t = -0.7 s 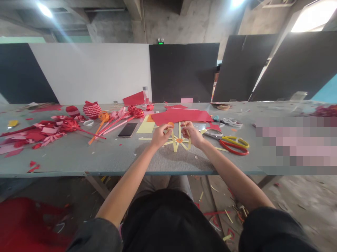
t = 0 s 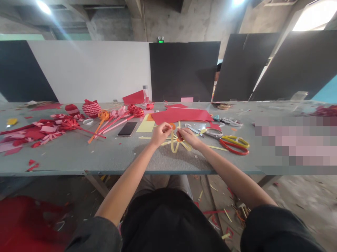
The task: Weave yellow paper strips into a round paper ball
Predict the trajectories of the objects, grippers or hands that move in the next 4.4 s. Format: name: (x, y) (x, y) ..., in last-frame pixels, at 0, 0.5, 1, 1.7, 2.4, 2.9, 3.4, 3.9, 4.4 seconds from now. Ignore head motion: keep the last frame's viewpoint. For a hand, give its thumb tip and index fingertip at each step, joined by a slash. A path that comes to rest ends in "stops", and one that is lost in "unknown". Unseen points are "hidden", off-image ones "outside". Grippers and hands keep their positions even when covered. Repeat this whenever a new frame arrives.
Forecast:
left hand: (172, 130)/(171, 130) (173, 132)/(172, 131) (173, 132)/(173, 132) (173, 132)/(173, 132) (173, 129)/(170, 129) (165, 118)/(168, 127) (173, 130)/(167, 129) stops
right hand: (177, 127)/(179, 137) (174, 131)/(180, 140) (175, 131)/(180, 141) (175, 131)/(180, 141) (174, 131)/(178, 139) (176, 132)/(175, 138) (193, 123)/(194, 128) (223, 149)/(217, 145) (232, 150)/(224, 150)

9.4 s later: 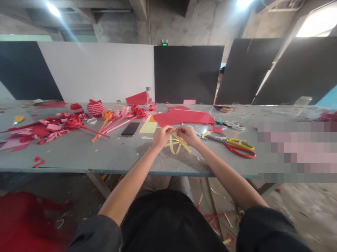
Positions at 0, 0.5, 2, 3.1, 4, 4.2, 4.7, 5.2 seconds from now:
left hand: (172, 129)/(172, 130) (174, 132)/(174, 131) (174, 133)/(174, 133) (175, 137)/(175, 138) (173, 133)/(175, 134) (172, 132)/(175, 132) (174, 132)/(175, 131) (175, 133)/(176, 132)
right hand: (176, 132)/(175, 134) (178, 132)/(176, 134) (178, 133)/(176, 135) (180, 136)/(177, 137) (190, 119)/(190, 120) (197, 117)/(199, 118) (197, 120)/(195, 117) (204, 116)/(207, 117)

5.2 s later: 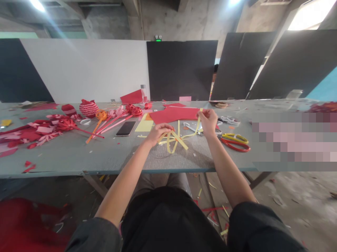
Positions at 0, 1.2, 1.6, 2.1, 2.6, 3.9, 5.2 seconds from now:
right hand: (199, 112)/(202, 114) (198, 112)/(201, 113) (198, 112)/(200, 111) (180, 130)/(182, 129) (176, 135)/(177, 132) (176, 134)/(177, 132) (177, 124)/(179, 126)

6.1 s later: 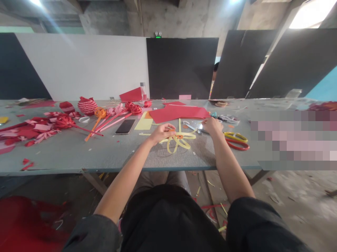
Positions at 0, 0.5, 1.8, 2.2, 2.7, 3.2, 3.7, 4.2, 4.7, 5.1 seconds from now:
left hand: (176, 134)/(175, 130) (177, 134)/(175, 131) (174, 131)/(176, 131) (168, 130)/(170, 128) (169, 133)/(170, 137) (170, 131)/(171, 133) (171, 132)/(173, 133) (173, 132)/(172, 136) stops
right hand: (204, 124)/(202, 124) (195, 117)/(197, 115) (204, 119)/(203, 120) (184, 122)/(186, 115) (175, 128)/(175, 129) (175, 131)/(173, 132) (176, 130)/(173, 132) (176, 131)/(174, 133) stops

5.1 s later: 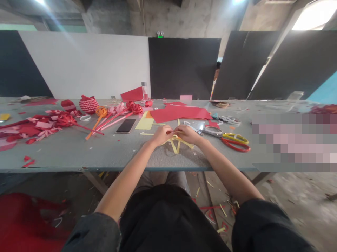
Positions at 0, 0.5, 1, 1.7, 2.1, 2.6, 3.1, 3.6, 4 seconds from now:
left hand: (173, 133)/(172, 137) (173, 132)/(172, 136) (173, 132)/(173, 135) (174, 128)/(173, 134) (177, 135)/(180, 137) (176, 136)/(179, 134) (179, 139)/(177, 138) (176, 137)/(176, 134) (176, 140)/(175, 132)
right hand: (175, 133)/(175, 135) (174, 132)/(175, 135) (175, 131)/(176, 134) (182, 123)/(181, 124) (192, 112)/(195, 115) (190, 114)/(192, 114) (188, 116)/(189, 116) (179, 130)/(178, 130) (178, 133)/(175, 128)

